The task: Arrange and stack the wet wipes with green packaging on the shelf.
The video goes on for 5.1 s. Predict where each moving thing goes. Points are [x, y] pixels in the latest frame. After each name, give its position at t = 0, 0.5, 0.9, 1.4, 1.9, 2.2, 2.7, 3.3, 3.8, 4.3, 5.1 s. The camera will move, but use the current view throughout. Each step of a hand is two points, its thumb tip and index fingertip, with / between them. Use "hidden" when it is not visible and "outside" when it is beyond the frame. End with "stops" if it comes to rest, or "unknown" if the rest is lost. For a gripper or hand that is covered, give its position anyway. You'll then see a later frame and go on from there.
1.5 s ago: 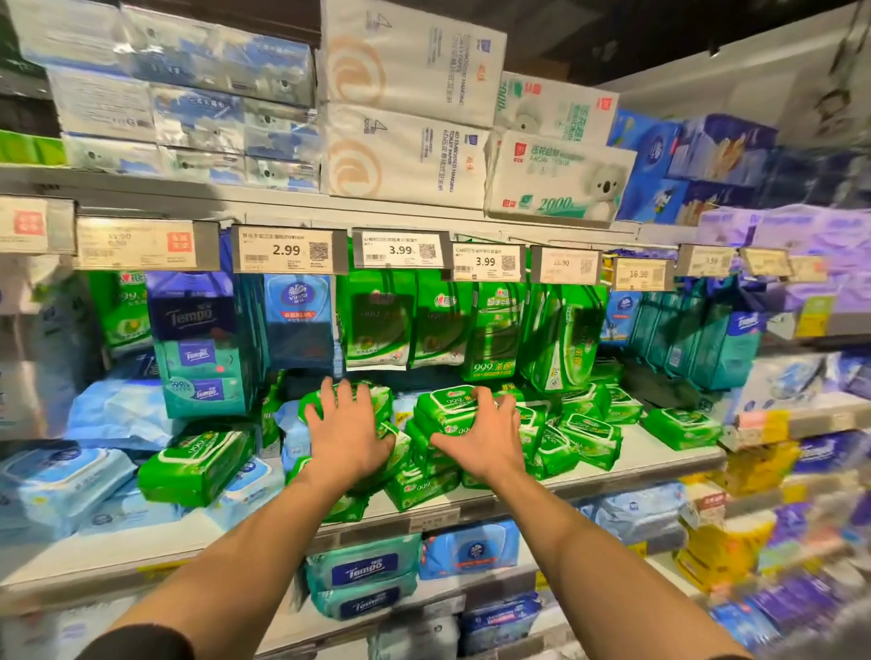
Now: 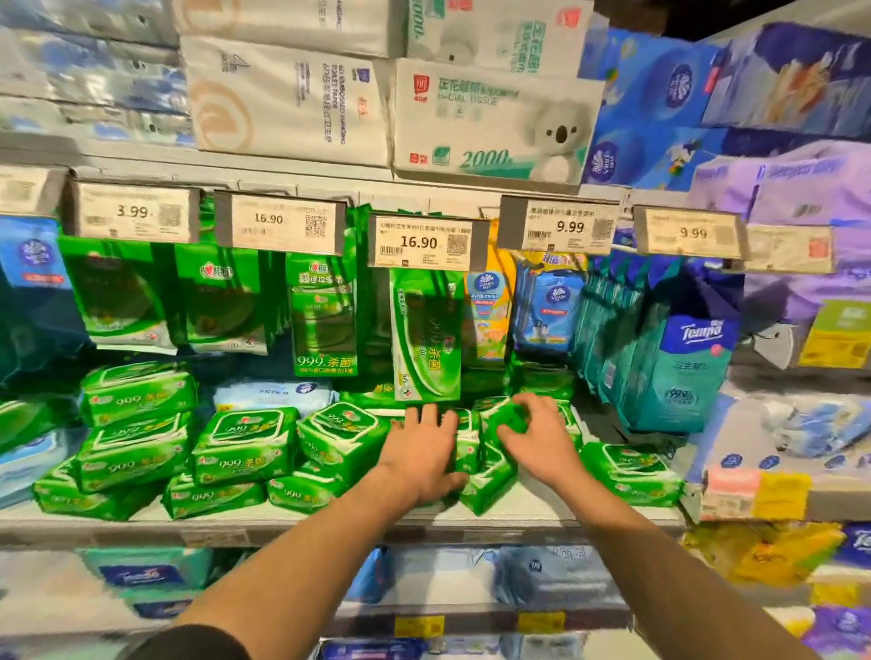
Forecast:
green wet wipes pack: [631, 474] [631, 474] [631, 474] [631, 474] [631, 474] [614, 473] [592, 481] [585, 472] [547, 403] [545, 401] [570, 404]
green wet wipes pack: [449, 438] [445, 440] [442, 437] [438, 436] [438, 431] [439, 433] [448, 432] [449, 433] [457, 437] [457, 437] [509, 415]
left hand: [465, 479]/[447, 415] [457, 466]/[440, 416] [460, 461]/[442, 410] [461, 458]/[442, 407] [466, 457]/[444, 408] [466, 462]/[442, 412] [476, 460]/[451, 409] [481, 459]/[454, 411] [487, 461]/[460, 408] [482, 457]/[460, 405] [531, 446]/[520, 395]
right hand: [495, 429]/[510, 400] [481, 434]/[484, 397] [489, 434]/[490, 403] [488, 438]/[495, 408] [547, 461]/[559, 422] [586, 472]/[621, 446] [569, 509]/[598, 457] [551, 490]/[597, 460] [517, 426]/[557, 395] [518, 410]/[537, 380] [566, 459]/[576, 419]

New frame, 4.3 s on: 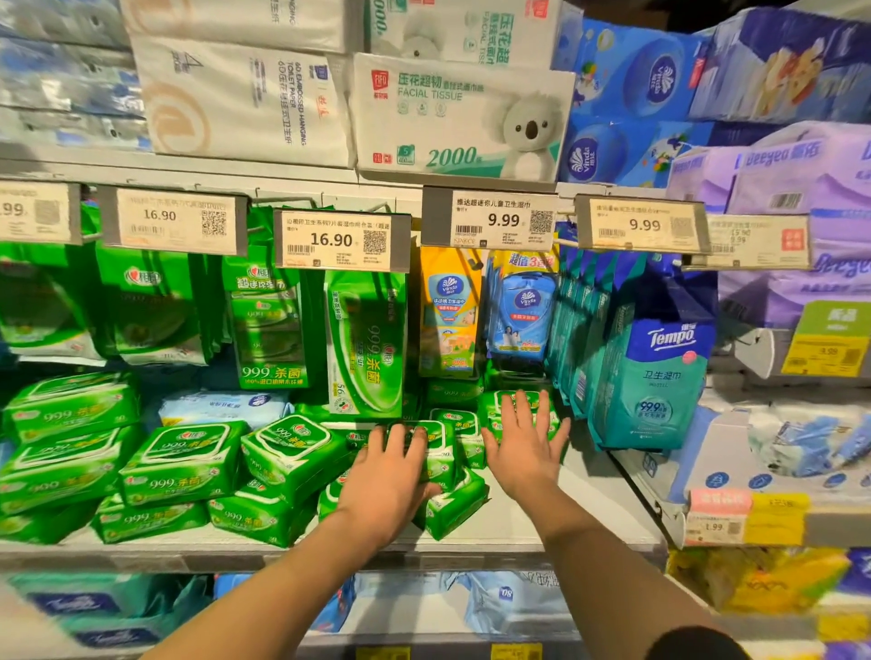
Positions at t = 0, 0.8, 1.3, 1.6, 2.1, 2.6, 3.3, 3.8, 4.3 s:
green wet wipes pack: [423, 453] [480, 429] [452, 413] [458, 412] [454, 409] [457, 408] [453, 414] stops
green wet wipes pack: [456, 504] [456, 504] [456, 504] [456, 504] [456, 504] [433, 508] [522, 492] [579, 493] [597, 481]
green wet wipes pack: [333, 498] [333, 498] [333, 498] [333, 498] [333, 498] [333, 498] [347, 503] [343, 517] hidden
left hand: [440, 477]/[420, 420] [496, 465]/[485, 408] [468, 446]/[454, 401] [475, 433]/[460, 394] [456, 433]/[461, 388] [454, 435]/[468, 407] [412, 513]/[408, 463] [409, 513]/[397, 465] [404, 504]/[390, 460]
right hand: [487, 423]/[509, 390] [534, 479]/[548, 434] [522, 496]/[544, 444] [515, 483]/[540, 429] [497, 486]/[524, 435] [418, 521]/[451, 471] [486, 535]/[493, 460] [557, 508]/[570, 467] [577, 497]/[592, 460]

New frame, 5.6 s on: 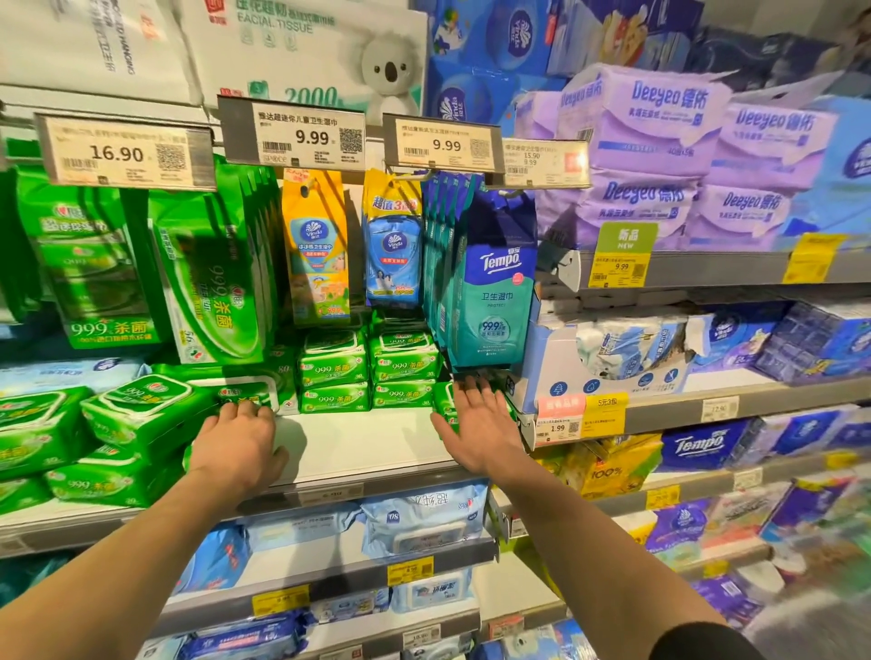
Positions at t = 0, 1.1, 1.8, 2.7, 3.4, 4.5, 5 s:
green wet wipes pack: [211, 446] [224, 429] [242, 446] [304, 447] [388, 414] [395, 409] [395, 409]
green wet wipes pack: [147, 411] [147, 411] [149, 424] [164, 412] [269, 429] [309, 405] [324, 415]
green wet wipes pack: [106, 476] [106, 476] [106, 476] [106, 476] [106, 476] [124, 465] [142, 458]
left hand: [292, 441]/[270, 409] [263, 436]/[251, 422] [142, 475]/[143, 390] [194, 447]/[165, 395] [308, 458]/[266, 403] [119, 496]/[158, 412] [143, 471]/[176, 413]
right hand: [435, 411]/[458, 380] [329, 439]/[351, 384] [257, 473]/[262, 411] [333, 465]/[296, 407] [400, 436]/[371, 393] [301, 433]/[293, 360] [328, 441]/[309, 377]

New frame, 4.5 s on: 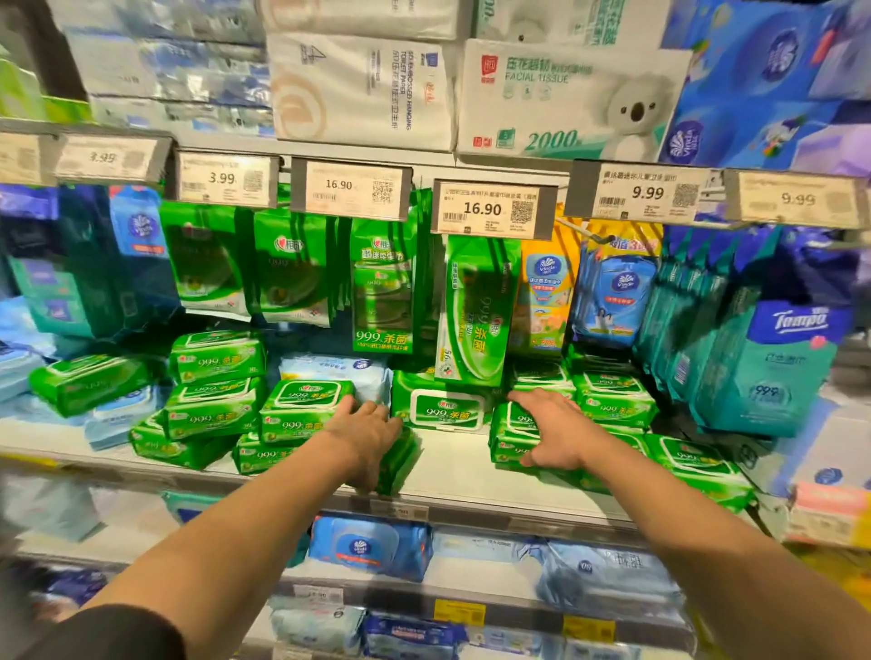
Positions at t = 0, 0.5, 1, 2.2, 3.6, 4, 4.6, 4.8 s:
green wet wipes pack: [388, 456] [401, 453] [434, 456] [445, 457] [546, 447] [683, 464] [724, 468] [720, 461]
green wet wipes pack: [305, 410] [305, 410] [305, 410] [318, 413] [426, 440] [544, 440] [618, 435] [617, 433]
left hand: [372, 479]/[398, 412] [389, 463]/[410, 416] [435, 489]/[441, 421] [322, 445]/[323, 374] [441, 493]/[416, 415] [575, 496]/[541, 415] [654, 477]/[622, 407] [653, 470]/[628, 401]
right hand: [516, 460]/[509, 387] [535, 472]/[518, 405] [531, 468]/[518, 407] [419, 448]/[468, 403] [539, 471]/[524, 392] [670, 488]/[647, 418] [713, 488]/[679, 418] [718, 484]/[689, 436]

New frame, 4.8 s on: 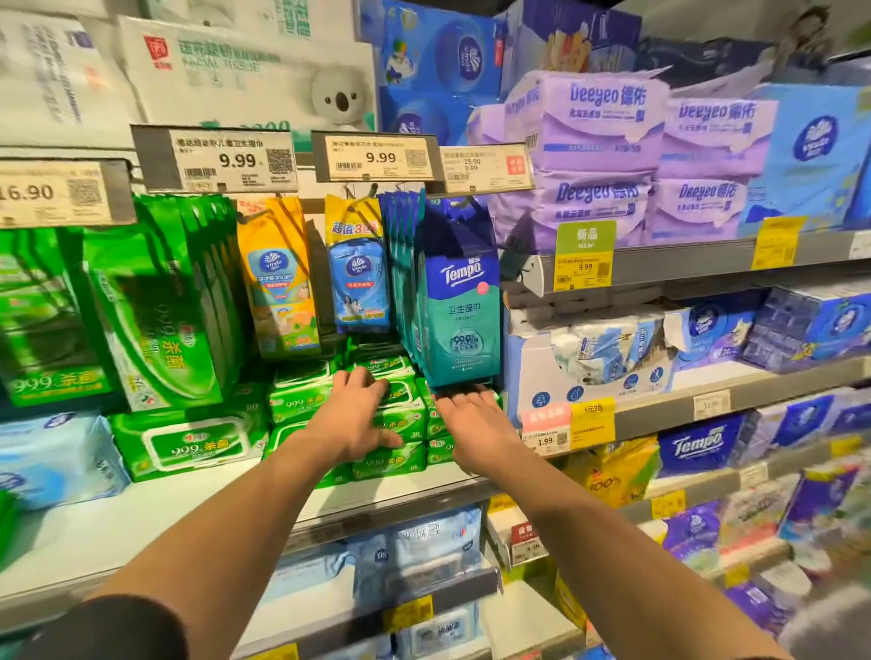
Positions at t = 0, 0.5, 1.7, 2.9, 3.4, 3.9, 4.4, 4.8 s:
green wet wipes pack: outside outside outside [85, 520] [154, 508] [202, 468] [286, 426] [284, 427]
left hand: [407, 439]/[384, 379] [404, 434]/[386, 370] outside outside outside outside outside outside
right hand: [463, 433]/[438, 397] [450, 437]/[437, 409] outside [62, 558]/[96, 475] [165, 547]/[117, 474] [215, 492]/[158, 433] [301, 448]/[258, 391] [237, 456]/[268, 392]

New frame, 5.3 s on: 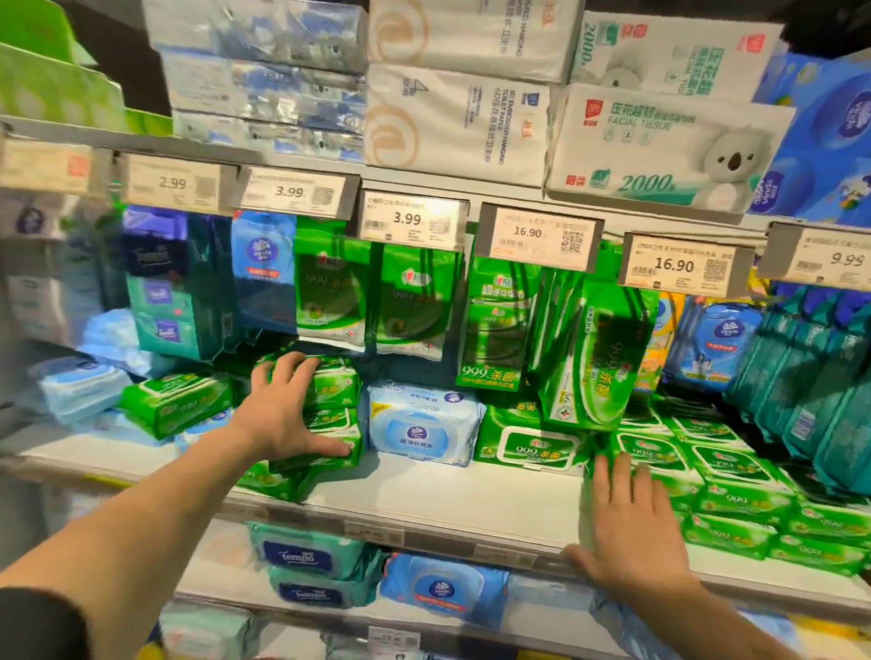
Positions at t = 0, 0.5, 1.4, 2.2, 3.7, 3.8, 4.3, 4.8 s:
green wet wipes pack: [316, 381] [293, 381] [361, 403] [547, 480] [564, 505] stops
green wet wipes pack: [323, 435] [302, 439] [339, 464] [378, 471] [572, 463] [575, 463] [582, 466] [582, 460]
left hand: [351, 450]/[318, 358] [294, 470]/[234, 373] [330, 462]/[327, 420] [379, 506]/[396, 432] [590, 491]/[568, 432] [595, 487]/[573, 427] [593, 489]/[581, 429] [483, 482]/[453, 422]
right hand: [553, 538]/[607, 456] [294, 423]/[306, 345] [356, 436]/[361, 360] [545, 511]/[534, 437] [678, 597]/[678, 583] [681, 600]/[678, 584] [652, 600]/[645, 579] [565, 540]/[567, 511]

